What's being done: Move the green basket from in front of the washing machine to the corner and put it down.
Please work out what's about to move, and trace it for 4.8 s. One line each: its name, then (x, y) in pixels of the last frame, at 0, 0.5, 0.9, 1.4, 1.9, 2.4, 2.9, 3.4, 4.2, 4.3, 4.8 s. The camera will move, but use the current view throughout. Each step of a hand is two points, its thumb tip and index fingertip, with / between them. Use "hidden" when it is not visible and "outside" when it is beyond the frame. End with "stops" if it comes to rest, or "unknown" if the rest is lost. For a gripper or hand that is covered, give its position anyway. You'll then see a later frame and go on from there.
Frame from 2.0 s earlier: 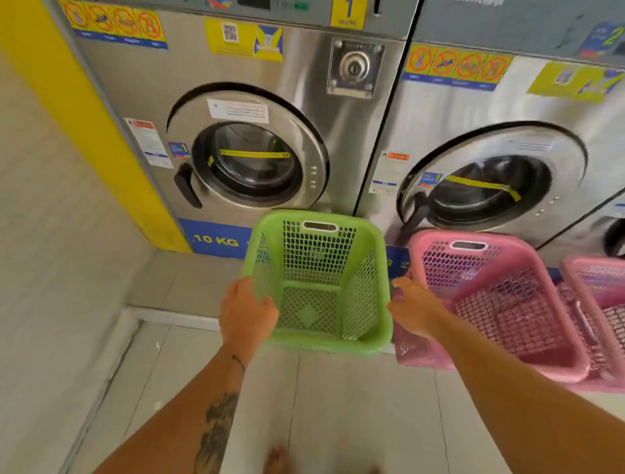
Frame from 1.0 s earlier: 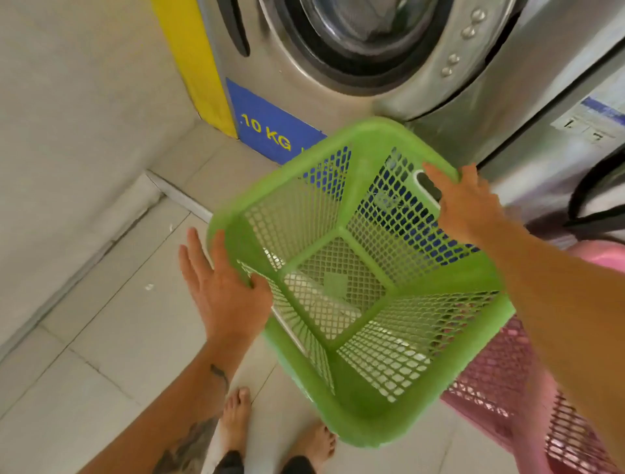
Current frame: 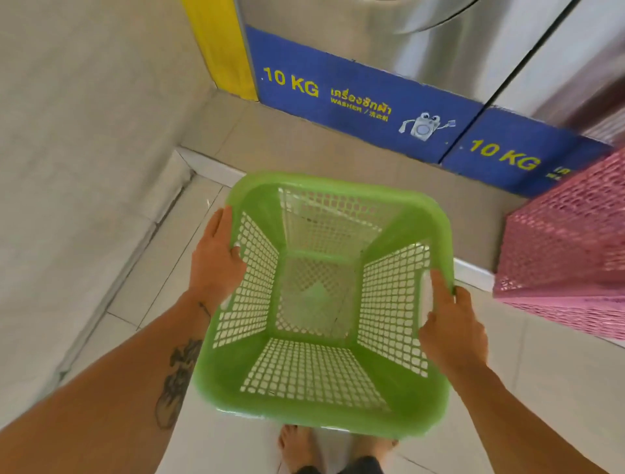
green plastic laundry basket: (322, 301) (308, 306) (320, 289) stops
pink plastic laundry basket: (571, 249) (571, 249) (571, 249) (571, 249) outside outside outside outside (575, 401) (563, 405) (558, 397)
left hand: (236, 247)/(229, 205) (224, 268)/(220, 225) (349, 242)/(359, 214) outside outside outside/(615, 233) (600, 248)/(569, 192) outside (514, 369)/(528, 321) (499, 370)/(513, 324) (566, 406)/(561, 362)
right hand: (432, 320)/(433, 270) (407, 325)/(412, 279) (491, 329)/(495, 287) outside outside outside outside outside outside outside outside

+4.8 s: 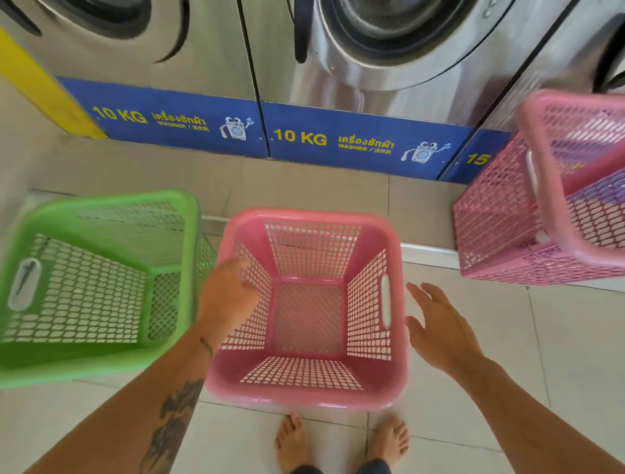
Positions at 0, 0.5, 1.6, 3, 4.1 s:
pink plastic laundry basket: (552, 195) (552, 195) (557, 223) (613, 389) (613, 389)
left hand: (246, 287)/(251, 260) (486, 168)/(508, 134) (557, 216)/(565, 171) (524, 391)/(512, 359) outside
right hand: (408, 315)/(409, 281) outside outside outside (10, 442)/(36, 392)

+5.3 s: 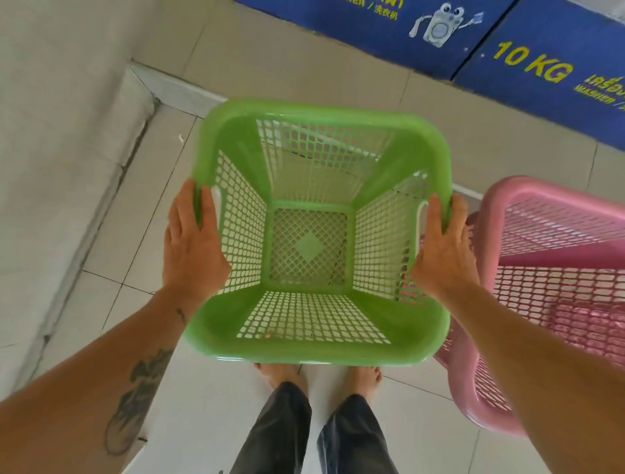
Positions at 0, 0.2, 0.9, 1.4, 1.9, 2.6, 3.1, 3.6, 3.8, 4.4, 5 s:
green plastic laundry basket: (314, 237) (308, 238) outside hidden hidden hidden hidden hidden hidden outside hidden
left hand: (208, 255)/(203, 193) (182, 243)/(167, 179) unknown
right hand: (429, 254)/(435, 192) (433, 221)/(433, 151) unknown

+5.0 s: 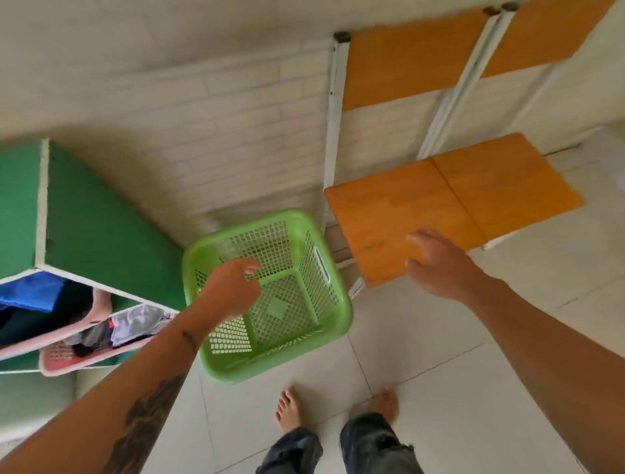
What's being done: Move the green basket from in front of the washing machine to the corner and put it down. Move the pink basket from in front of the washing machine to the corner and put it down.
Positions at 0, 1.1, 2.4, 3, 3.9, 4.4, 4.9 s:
left hand: (255, 279)/(265, 261) outside outside outside outside outside outside

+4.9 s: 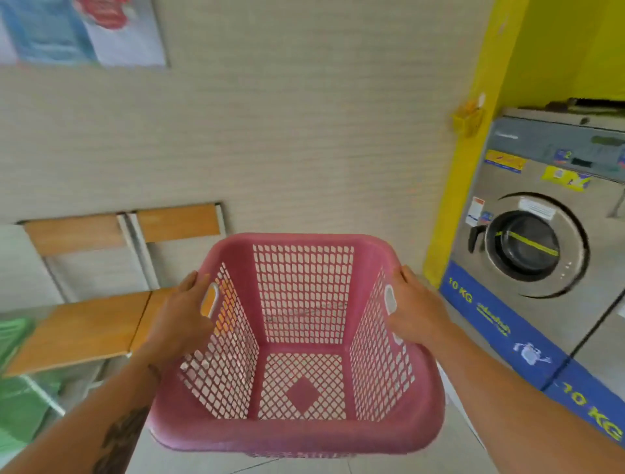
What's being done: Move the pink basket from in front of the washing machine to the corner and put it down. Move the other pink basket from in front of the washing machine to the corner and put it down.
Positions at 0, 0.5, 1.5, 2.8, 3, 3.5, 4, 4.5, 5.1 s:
pink plastic laundry basket: (301, 350) (67, 370) outside outside outside outside stops
left hand: (205, 322)/(211, 275) outside outside outside outside outside outside (21, 296)/(55, 287) (232, 357)/(254, 374)
right hand: (390, 316)/(396, 272) (130, 303)/(130, 266) outside outside/(7, 321) outside/(8, 330) outside outside outside/(4, 364) outside

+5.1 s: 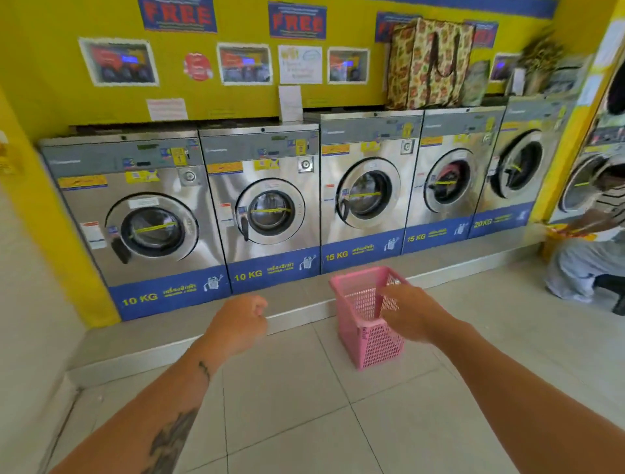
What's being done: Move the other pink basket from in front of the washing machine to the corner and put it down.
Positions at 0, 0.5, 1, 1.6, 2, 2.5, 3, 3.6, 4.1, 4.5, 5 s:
pink plastic laundry basket: (369, 318) (369, 318) (369, 318) (374, 318) (375, 324) (368, 298) (338, 293) outside hidden hidden hidden
left hand: (263, 312)/(273, 305) (346, 259)/(347, 257) (355, 247)/(352, 248) (352, 293)/(341, 278) (348, 300)/(338, 281) (337, 262)/(330, 250) (326, 260)/(307, 244) outside unknown
right hand: (391, 315)/(381, 309) (435, 245)/(433, 239) (422, 237)/(418, 230) (399, 275)/(394, 268) (398, 286)/(393, 270) (395, 246)/(383, 233) (365, 227)/(347, 212) (292, 346)/(248, 331) unknown

